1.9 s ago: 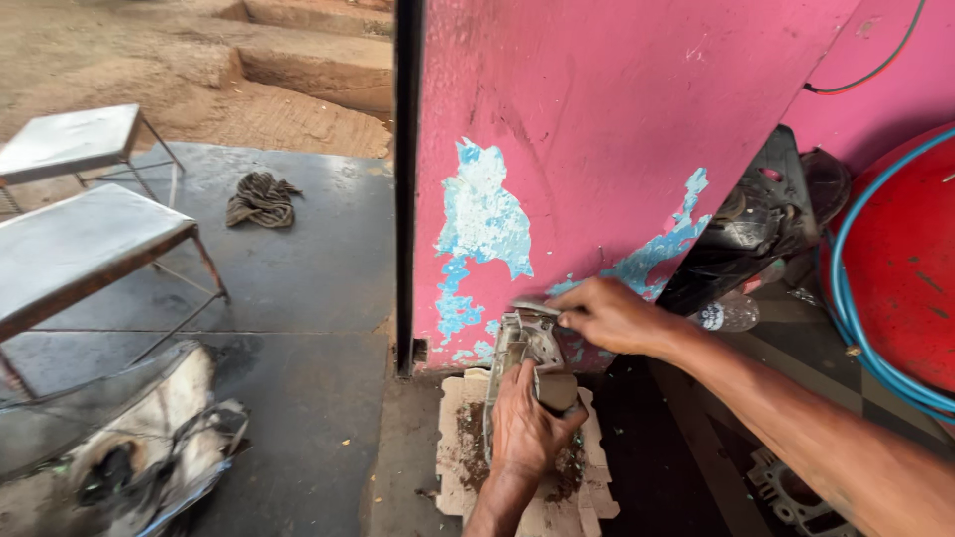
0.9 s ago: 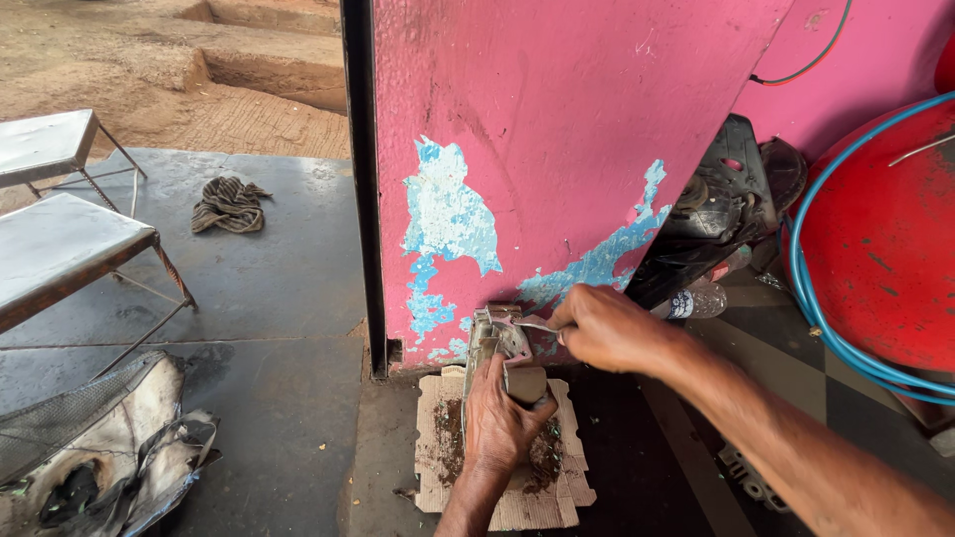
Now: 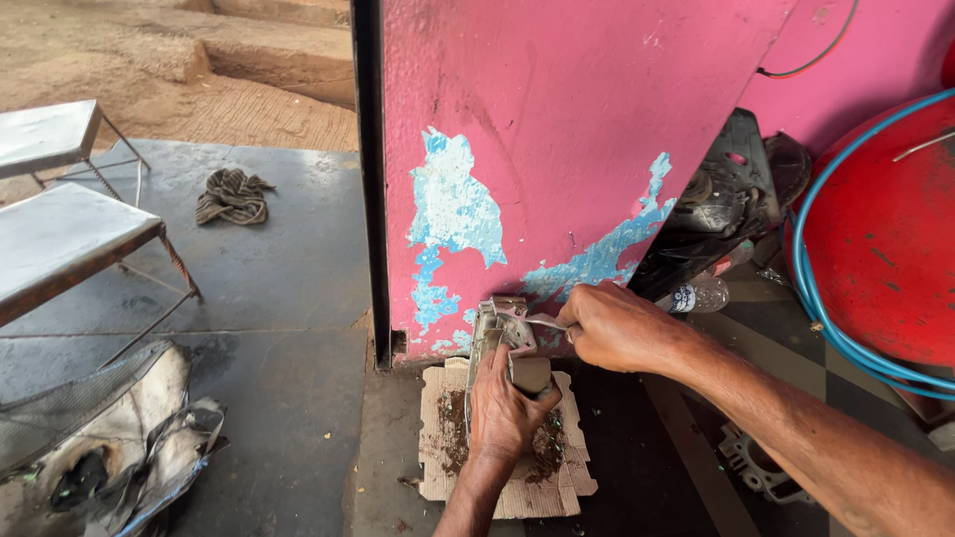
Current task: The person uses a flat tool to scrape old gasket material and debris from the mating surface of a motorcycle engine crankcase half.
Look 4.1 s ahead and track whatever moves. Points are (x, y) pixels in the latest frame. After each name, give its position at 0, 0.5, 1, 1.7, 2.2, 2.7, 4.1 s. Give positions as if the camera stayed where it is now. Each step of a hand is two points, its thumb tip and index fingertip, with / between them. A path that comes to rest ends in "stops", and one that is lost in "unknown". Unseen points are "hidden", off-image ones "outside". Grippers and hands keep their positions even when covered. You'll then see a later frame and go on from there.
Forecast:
flat metal scraper: (549, 324) (551, 317) (549, 315) (549, 306) (592, 342) (564, 327) (560, 311)
left hand: (555, 393)/(509, 348) (554, 389)/(510, 346) (554, 389)/(513, 349) (556, 380)/(509, 332) (559, 380)/(533, 347) (560, 380)/(532, 350) (560, 386)/(534, 355)
right hand: (583, 334)/(563, 331) (587, 326)/(565, 320) (583, 328)/(573, 327) (571, 331)/(573, 325) (608, 362)/(594, 338) (588, 345)/(574, 327) (583, 324)/(573, 312)

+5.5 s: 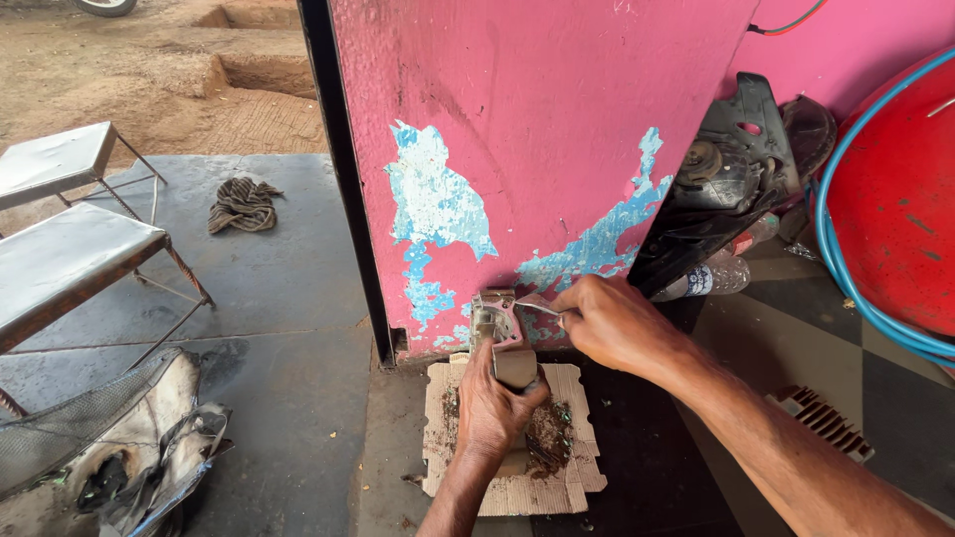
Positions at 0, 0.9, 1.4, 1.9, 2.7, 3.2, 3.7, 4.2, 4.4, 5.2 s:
left hand: (539, 382)/(514, 351) (536, 385)/(508, 345) (532, 384)/(500, 335) (534, 381)/(508, 350) (531, 379)/(507, 352) (531, 378)/(506, 351) (535, 379)/(489, 332) (529, 379)/(507, 357) stops
right hand: (565, 319)/(555, 310) (567, 325)/(561, 313) (565, 321)/(557, 310) (571, 317)/(551, 306) (565, 326)/(557, 315) (562, 324)/(551, 313) (556, 319)/(547, 313) (569, 321)/(555, 310) (576, 316)/(553, 307) (549, 308)/(541, 304)

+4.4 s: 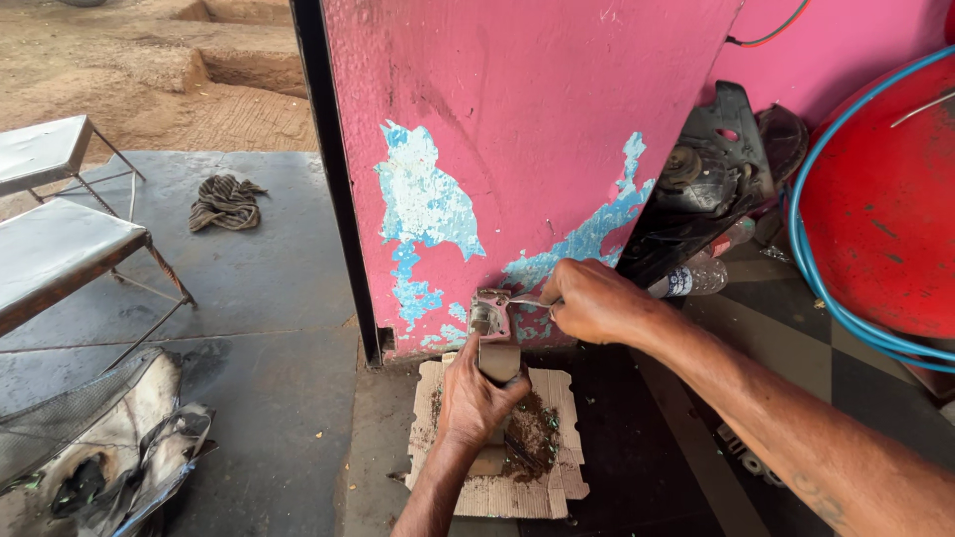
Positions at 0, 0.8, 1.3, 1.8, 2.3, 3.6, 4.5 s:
right hand: (569, 313)/(547, 304) (544, 305)/(536, 302) (560, 327)/(552, 316) (560, 320)/(549, 312) (563, 325)/(553, 312) (565, 320)/(554, 309) (577, 314)/(550, 306)

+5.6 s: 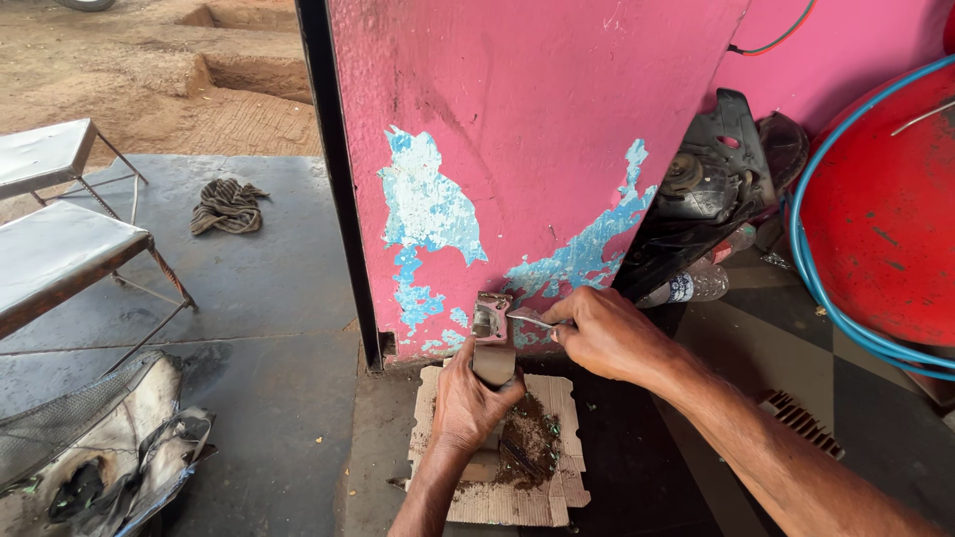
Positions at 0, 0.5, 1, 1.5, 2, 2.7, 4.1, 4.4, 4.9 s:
flat metal scraper: (534, 321) (525, 328) (518, 316) (522, 325) (517, 312) (521, 327) (515, 313) stops
right hand: (554, 333)/(544, 320) (551, 336)/(540, 328) (558, 325)/(538, 320) (561, 335)/(541, 335) (554, 325)/(534, 317) (546, 341)/(534, 333) (552, 323)/(529, 317) (538, 316)/(521, 308) (543, 320)/(528, 316)

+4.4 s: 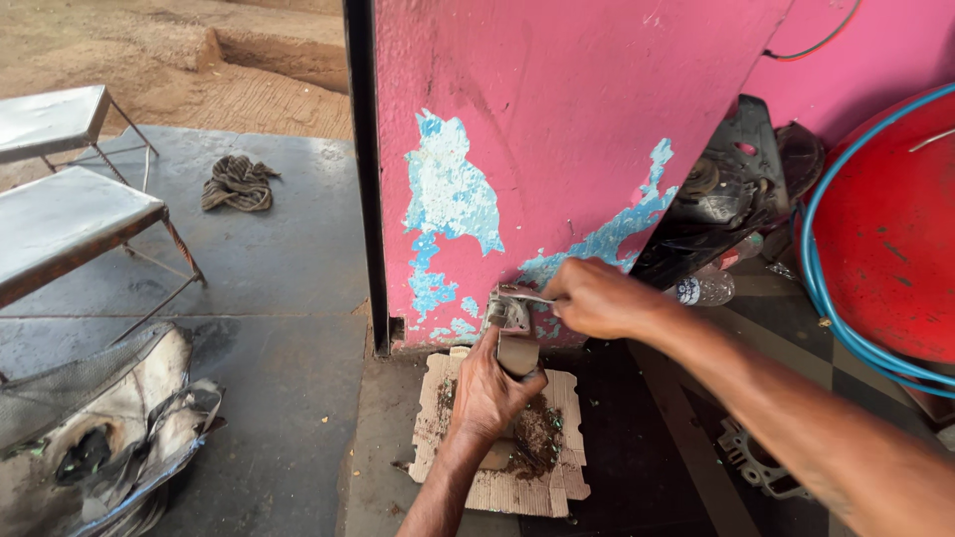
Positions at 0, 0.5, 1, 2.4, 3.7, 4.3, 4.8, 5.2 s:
grey metal crankcase half: (515, 349) (515, 351) (512, 353) (508, 385) stops
flat metal scraper: (531, 297) (533, 297) (529, 294) (545, 310) (538, 336) stops
left hand: (537, 368)/(505, 334) (539, 368)/(512, 340) (543, 373)/(507, 344) (520, 356)/(470, 310) (512, 356)/(463, 317) (516, 354)/(461, 317) (513, 351)/(463, 319) (508, 344)/(451, 323)
right hand: (558, 307)/(540, 299) (563, 311)/(547, 307) (548, 308)/(541, 285) (565, 337)/(556, 309) (561, 355)/(535, 336) (561, 355)/(543, 336) stops

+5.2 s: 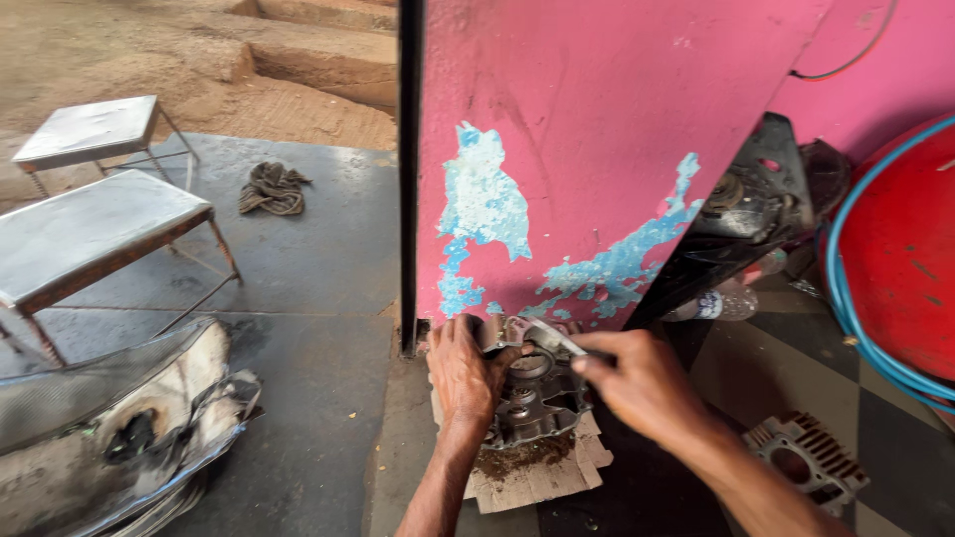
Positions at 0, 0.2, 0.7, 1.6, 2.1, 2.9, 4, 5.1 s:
grey metal crankcase half: (528, 388) (529, 387) (533, 389) (530, 373) (532, 368) (548, 377) (546, 346) (556, 365)
flat metal scraper: (561, 340) (563, 347) (560, 343) (548, 331) (545, 327) (584, 340) (568, 320) (611, 326)
left hand: (531, 352)/(477, 330) (532, 356)/(479, 331) (527, 365)/(490, 333) (515, 358)/(493, 327) (501, 356)/(490, 324) (535, 356)/(512, 325) (545, 358)/(522, 334) (544, 365)/(522, 328)
right hand: (579, 365)/(571, 346) (589, 365)/(578, 346) (586, 359)/(572, 351) (575, 350)/(568, 340) (565, 344)/(560, 331) (610, 359)/(600, 346) (600, 342)/(586, 336) (627, 351)/(615, 336)

